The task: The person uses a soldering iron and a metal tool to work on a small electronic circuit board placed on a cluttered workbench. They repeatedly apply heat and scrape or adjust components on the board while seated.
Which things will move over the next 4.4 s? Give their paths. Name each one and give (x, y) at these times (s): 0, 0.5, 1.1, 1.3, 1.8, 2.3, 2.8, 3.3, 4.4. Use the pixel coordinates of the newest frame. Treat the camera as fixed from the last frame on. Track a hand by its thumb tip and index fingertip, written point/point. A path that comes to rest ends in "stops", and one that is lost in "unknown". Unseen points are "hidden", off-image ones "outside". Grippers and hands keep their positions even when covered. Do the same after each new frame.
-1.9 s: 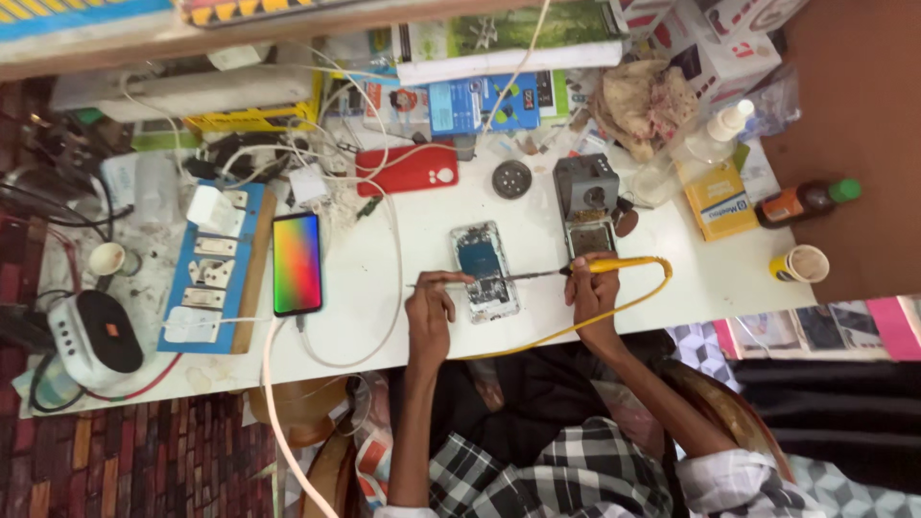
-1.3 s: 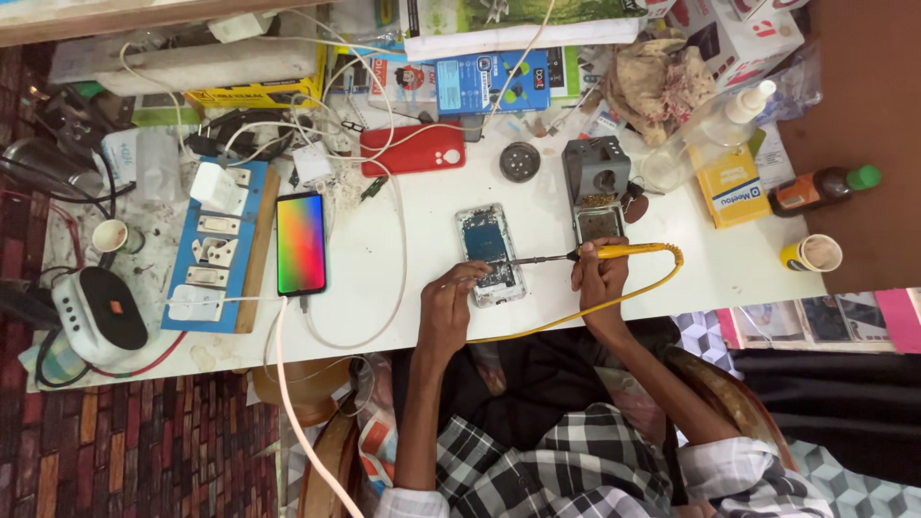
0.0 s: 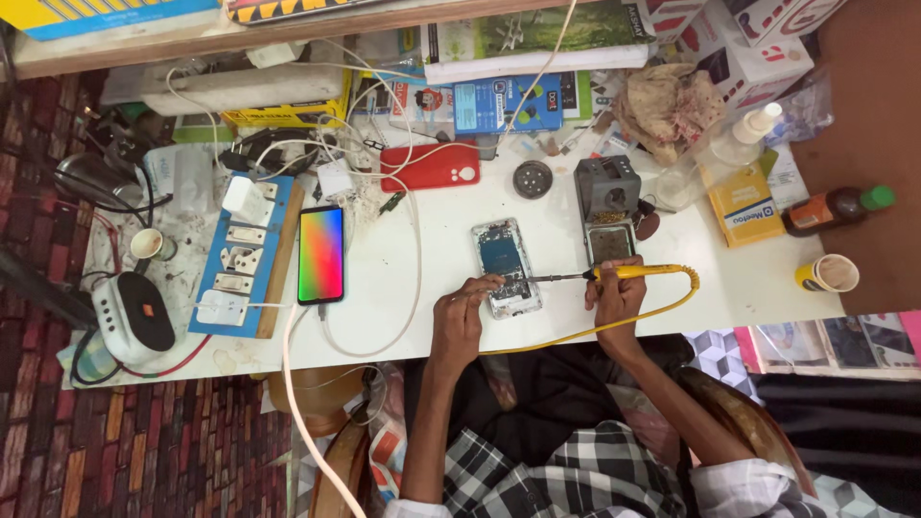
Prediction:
left hand: (475, 292)/(492, 291) (475, 292)/(492, 290) (477, 293)/(492, 294) (478, 292)/(493, 293) (479, 293)/(493, 294) (480, 294)/(493, 295) (480, 294)/(494, 297) (478, 286)/(495, 287) (475, 263)/(444, 255)

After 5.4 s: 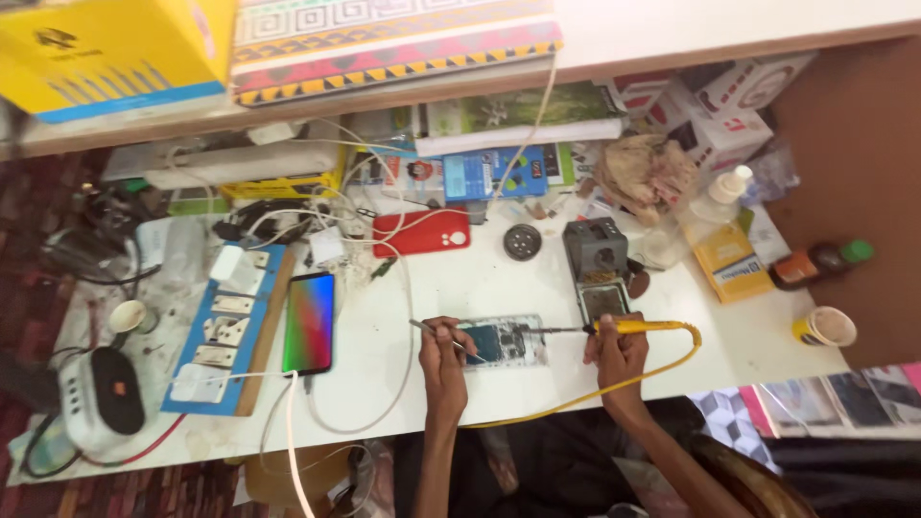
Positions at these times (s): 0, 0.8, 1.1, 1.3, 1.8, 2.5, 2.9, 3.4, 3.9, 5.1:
thin metal tweezers: (446, 340) (454, 323) (480, 319) (472, 328) (470, 332) (469, 326) (470, 328) (468, 330) (466, 330) (474, 336)
left hand: (441, 327)/(458, 328) (448, 315)/(458, 298) (469, 315)/(480, 308) (460, 323)/(476, 327) (461, 328)/(478, 330) (458, 321)/(478, 328) (460, 322)/(479, 330) (458, 324)/(478, 331) (455, 323)/(471, 314) (465, 329)/(480, 335)
right hand: (607, 319)/(606, 332) (619, 301)/(619, 316) (616, 320)/(617, 331) (610, 313)/(612, 327) (606, 312)/(608, 328) stops

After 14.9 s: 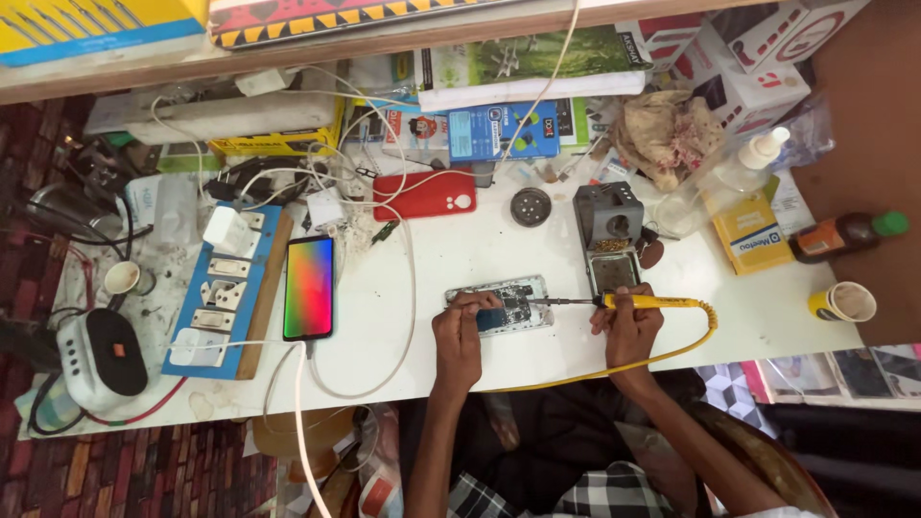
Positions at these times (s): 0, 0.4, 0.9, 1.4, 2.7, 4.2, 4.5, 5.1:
left hand: (474, 300)/(492, 308) (477, 303)/(495, 310) (474, 302)/(492, 308) (472, 292)/(484, 290) (473, 290)/(485, 286) (462, 290)/(481, 293) stops

